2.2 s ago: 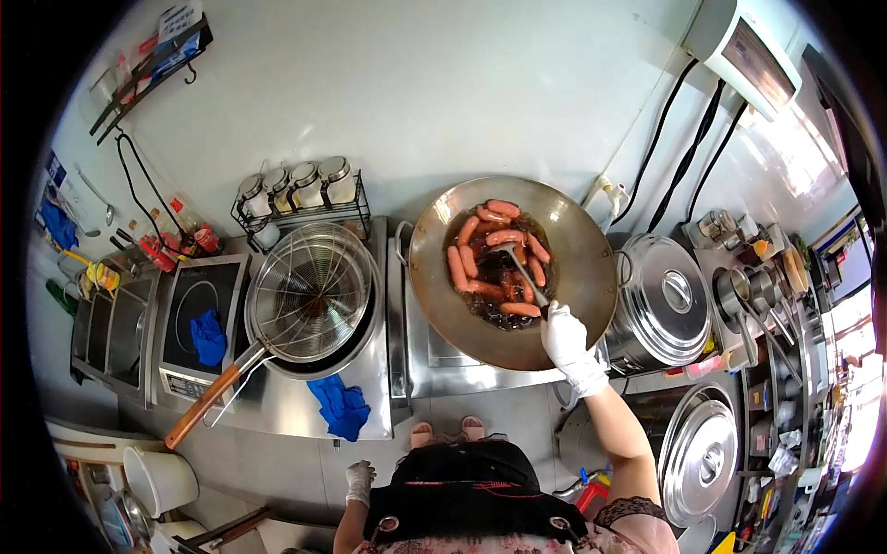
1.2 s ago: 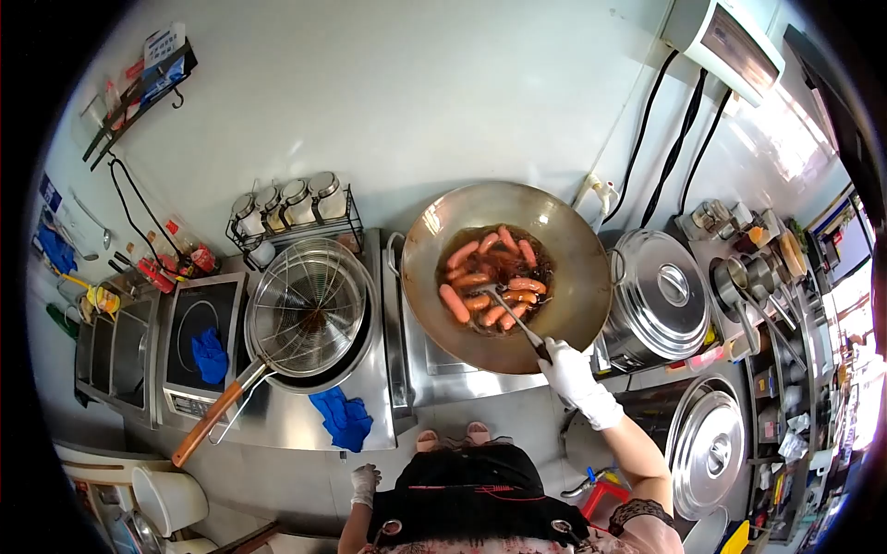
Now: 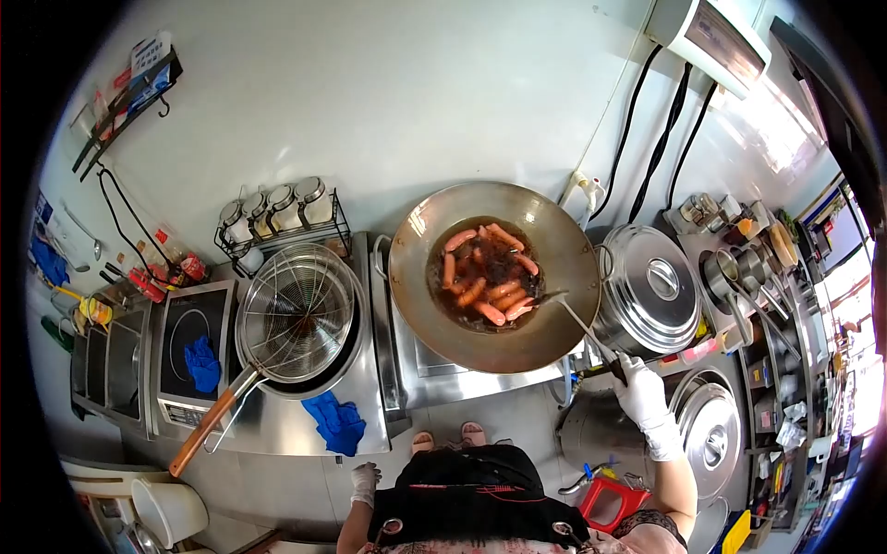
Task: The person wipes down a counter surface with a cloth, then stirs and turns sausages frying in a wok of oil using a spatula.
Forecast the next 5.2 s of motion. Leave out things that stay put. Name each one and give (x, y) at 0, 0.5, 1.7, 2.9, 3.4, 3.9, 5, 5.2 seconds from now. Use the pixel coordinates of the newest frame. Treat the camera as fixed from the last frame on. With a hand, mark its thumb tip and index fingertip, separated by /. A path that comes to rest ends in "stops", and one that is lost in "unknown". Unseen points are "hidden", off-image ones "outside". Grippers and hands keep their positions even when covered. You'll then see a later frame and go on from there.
long metal spatula: (581, 324) (540, 330) (542, 318) (574, 300) (552, 337) (504, 289) (504, 317) (493, 283)
batch of pink sausages: (486, 276) (490, 282) (499, 302) (489, 292) (491, 279) (479, 262) (481, 281) (482, 269)
right hand: (609, 379)/(624, 355) (574, 376)/(582, 361) (578, 359)/(582, 360) (608, 353)/(613, 329) (587, 381)/(592, 365) (530, 332)/(539, 318) (534, 362)/(542, 351) (523, 327)/(531, 318)

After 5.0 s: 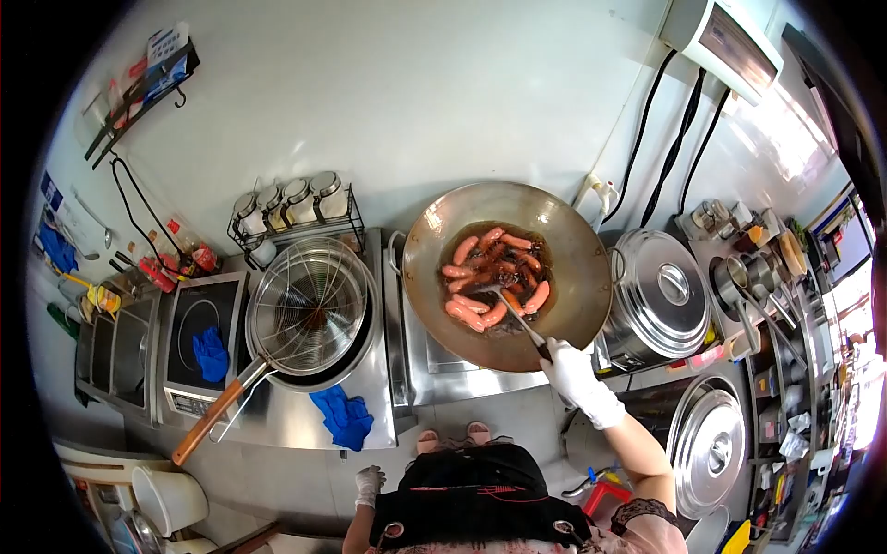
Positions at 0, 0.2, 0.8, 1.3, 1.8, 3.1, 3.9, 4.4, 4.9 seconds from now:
long metal spatula: (517, 316) (507, 282) (557, 310) (591, 335) (538, 325) (534, 327) (554, 295) (570, 315) (588, 344)
batch of pink sausages: (495, 280) (496, 268) (512, 296) (507, 273) (504, 280) (504, 287) (516, 291) (509, 288) (509, 282)
right hand: (544, 362)/(553, 351) (535, 326)/(543, 318) (590, 346)/(596, 338) (625, 385)/(633, 361) (569, 372)/(577, 358) (564, 373)/(570, 365) (585, 331)/(586, 330) (601, 368)/(606, 348) (621, 397)/(630, 373)

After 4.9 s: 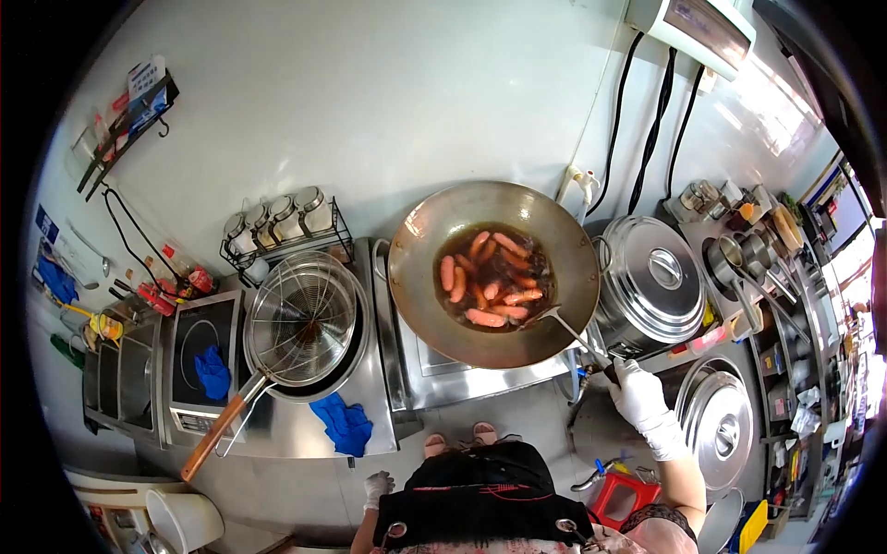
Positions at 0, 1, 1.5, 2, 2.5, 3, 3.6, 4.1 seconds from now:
long metal spatula: (575, 335) (513, 268) (543, 317) (492, 277) (537, 297) (567, 318) (536, 330) (502, 275)
batch of pink sausages: (491, 280) (490, 264) (494, 295) (485, 268) (492, 291) (487, 278) (488, 283) (480, 263)
right hand: (613, 386)/(620, 361) (545, 300)/(549, 302) (580, 354)/(580, 352) (522, 316)/(528, 308) (573, 330)/(575, 329) (600, 369)/(607, 346) (569, 377)/(575, 359) (531, 303)/(537, 313)

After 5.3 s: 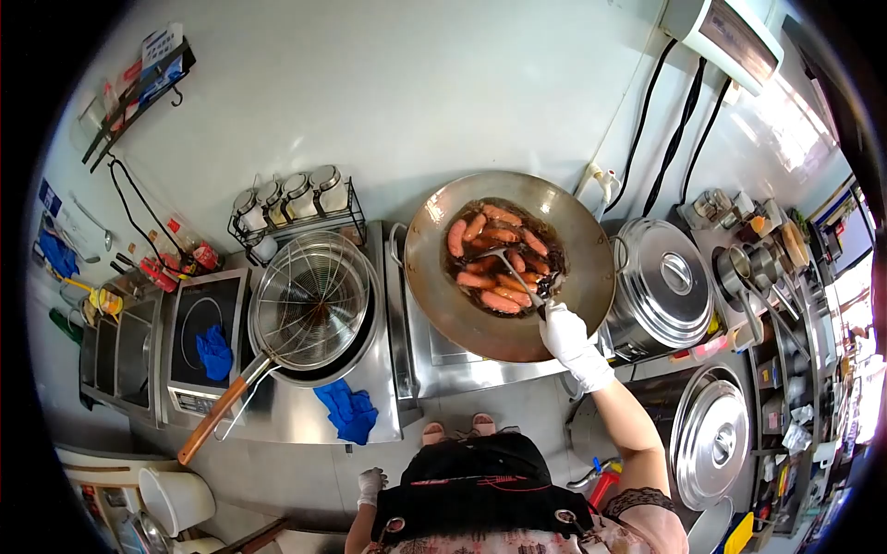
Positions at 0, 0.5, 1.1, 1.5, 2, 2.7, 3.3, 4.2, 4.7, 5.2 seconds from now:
long metal spatula: (516, 276) (563, 286) (572, 325) (527, 297) (526, 260) (550, 313) (538, 266) (599, 320) (530, 296) (542, 259)
batch of pink sausages: (499, 259) (504, 278) (504, 265) (497, 258) (505, 259) (517, 281) (520, 259) (523, 263) (510, 262) (513, 262)
left hand: (378, 465)/(384, 468) (380, 458)/(387, 460) (382, 450)/(387, 452) (380, 461)/(385, 463) (381, 460)/(385, 462) (380, 453)/(385, 456) (381, 446)/(386, 450) (392, 445)/(396, 448) (389, 452)/(393, 454) (386, 453)/(390, 456)
right hand: (547, 310)/(553, 314) (595, 333)/(600, 315) (607, 374)/(614, 355) (552, 347)/(560, 331) (555, 297)/(559, 298) (583, 349)/(583, 352) (565, 301)/(566, 302) (637, 365)/(640, 350) (558, 344)/(566, 326) (576, 294)/(577, 296)

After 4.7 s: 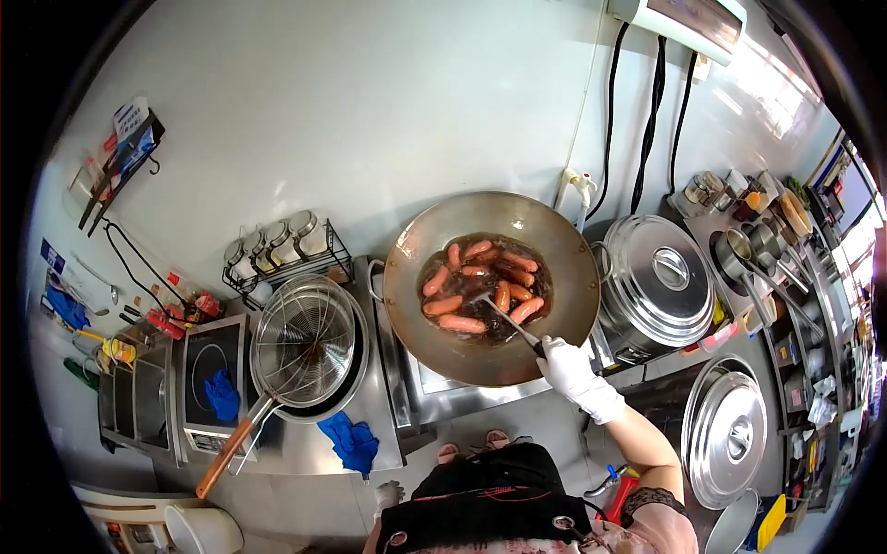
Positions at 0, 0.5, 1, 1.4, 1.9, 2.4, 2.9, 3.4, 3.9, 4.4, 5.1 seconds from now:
long metal spatula: (507, 319) (517, 279) (545, 324) (496, 310) (531, 296) (572, 320) (542, 335) (500, 298) (545, 309) (513, 326) (535, 304)
batch of pink sausages: (482, 287) (488, 286) (494, 307) (482, 288) (495, 297) (487, 298) (488, 294) (477, 276) (497, 300) (485, 290) (497, 297)
right hand: (541, 363)/(547, 344) (555, 310)/(557, 312) (586, 354)/(587, 355) (529, 352)/(536, 338) (569, 329)/(571, 330) (607, 370)/(615, 348) (578, 379)/(584, 367) (530, 337)/(537, 331) (582, 339)/(585, 342) (544, 365)/(551, 359) (572, 334)/(574, 335)

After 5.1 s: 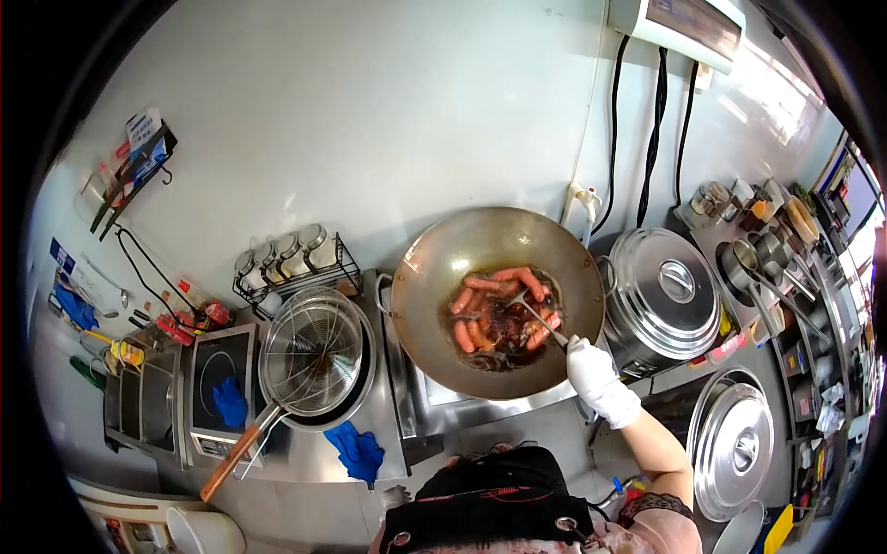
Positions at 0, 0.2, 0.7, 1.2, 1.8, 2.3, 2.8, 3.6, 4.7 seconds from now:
long metal spatula: (539, 319) (539, 337) (520, 310) (547, 315) (509, 326) (522, 295) (579, 330) (499, 324) (528, 350)
batch of pink sausages: (502, 312) (498, 318) (487, 291) (503, 318) (484, 301) (494, 305) (493, 308) (483, 301) (493, 316)
right hand: (576, 348)/(578, 349) (572, 370)/(577, 368) (536, 342)/(542, 340) (582, 349)/(585, 350) (534, 369)/(544, 360) (550, 332)/(556, 324) (618, 375)/(624, 356) (529, 366)/(537, 351) (562, 391)/(570, 381)

